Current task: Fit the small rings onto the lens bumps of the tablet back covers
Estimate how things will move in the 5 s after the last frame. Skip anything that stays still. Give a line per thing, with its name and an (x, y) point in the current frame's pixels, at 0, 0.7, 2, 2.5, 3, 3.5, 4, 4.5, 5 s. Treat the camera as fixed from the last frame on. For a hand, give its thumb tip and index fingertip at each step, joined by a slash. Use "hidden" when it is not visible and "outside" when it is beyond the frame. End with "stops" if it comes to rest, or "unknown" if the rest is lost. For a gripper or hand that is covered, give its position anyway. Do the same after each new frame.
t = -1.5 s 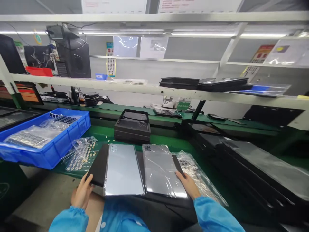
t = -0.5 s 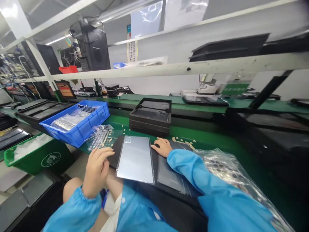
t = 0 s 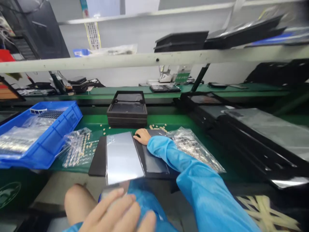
light blue tablet back cover: (123, 158) (123, 143) (120, 137) (122, 142) stops
gray tablet back cover: (155, 153) (155, 153) (155, 153) (155, 153) (155, 153) (160, 157) (149, 137) (156, 145) (162, 158)
left hand: (132, 216)/(142, 206) (110, 140)/(109, 135) unknown
right hand: (134, 136)/(134, 133) (125, 136)/(128, 139) (130, 136)/(129, 136) (154, 55)/(158, 49) (159, 65)/(157, 65) (153, 121)/(155, 126) unknown

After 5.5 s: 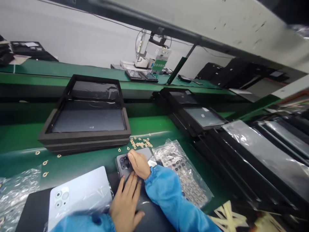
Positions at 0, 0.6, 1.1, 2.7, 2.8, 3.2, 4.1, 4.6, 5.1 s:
right hand: (128, 154)/(127, 159) (128, 156)/(122, 155) (125, 159)/(122, 161) unknown

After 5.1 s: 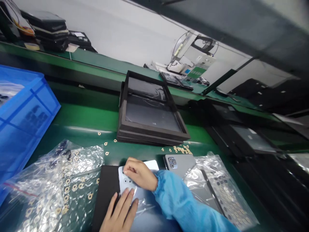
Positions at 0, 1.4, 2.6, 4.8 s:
clear zip bag of lens rings: (63, 187) (63, 187) (72, 192) (92, 184)
left hand: (139, 228)/(137, 200) outside unknown
right hand: (124, 169)/(126, 176) (290, 80)/(287, 72) (87, 177)/(89, 180) (141, 183)/(132, 177)

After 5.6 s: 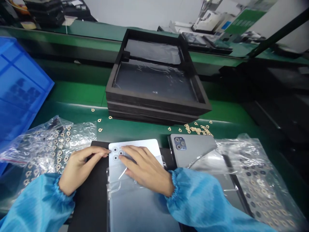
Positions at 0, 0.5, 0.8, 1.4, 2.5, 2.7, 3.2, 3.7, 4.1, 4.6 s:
small black lens ring: hidden (122, 155) (140, 150) (181, 137) (182, 140) (183, 143) stops
left hand: (104, 154)/(107, 153) (115, 151)/(121, 157) (135, 155)/(139, 164) (123, 168)/(127, 155) (109, 166)/(117, 152) (107, 167)/(119, 155) (102, 169)/(116, 158) (104, 161)/(111, 147) (113, 161)/(116, 149) (112, 163)/(113, 162)
right hand: (125, 168)/(120, 157) (146, 175)/(138, 172) (139, 169)/(137, 173) (182, 140)/(181, 147) (195, 151)/(181, 142) (192, 152)/(180, 142) (194, 151)/(183, 145) (148, 196)/(152, 159) (127, 161)/(132, 137) (140, 173)/(136, 172)

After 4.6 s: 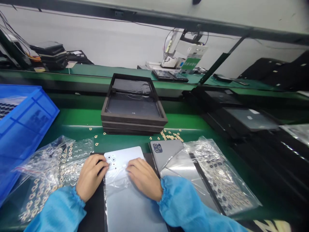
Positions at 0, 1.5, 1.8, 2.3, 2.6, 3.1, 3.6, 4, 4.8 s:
clear zip bag of lens rings: (53, 171) (53, 171) (53, 171) (53, 171) (53, 171) (61, 175) (65, 175) (61, 174) (83, 144)
left hand: (108, 166)/(109, 167) (107, 172)/(114, 166) (106, 174)/(113, 165) (102, 183)/(109, 172) unknown
right hand: (130, 172)/(127, 172) (129, 188)/(122, 185) (129, 188)/(122, 185) (129, 186)/(122, 184) (126, 187)/(119, 182) (114, 182)/(110, 165) (111, 179)/(109, 167) (114, 183)/(110, 166) (115, 185)/(113, 169)

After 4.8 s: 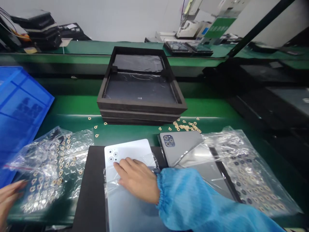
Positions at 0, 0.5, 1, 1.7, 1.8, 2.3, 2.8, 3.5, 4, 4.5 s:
small black lens ring: hidden (138, 155) (164, 143) (172, 134) (172, 135) (168, 137) stops
right hand: (117, 182)/(114, 165) (173, 162)/(165, 155) (184, 145)/(177, 140) (190, 142)/(182, 139) (190, 141)/(182, 139) (188, 142)/(180, 139) (179, 147)/(174, 138) (181, 146)/(176, 138) stops

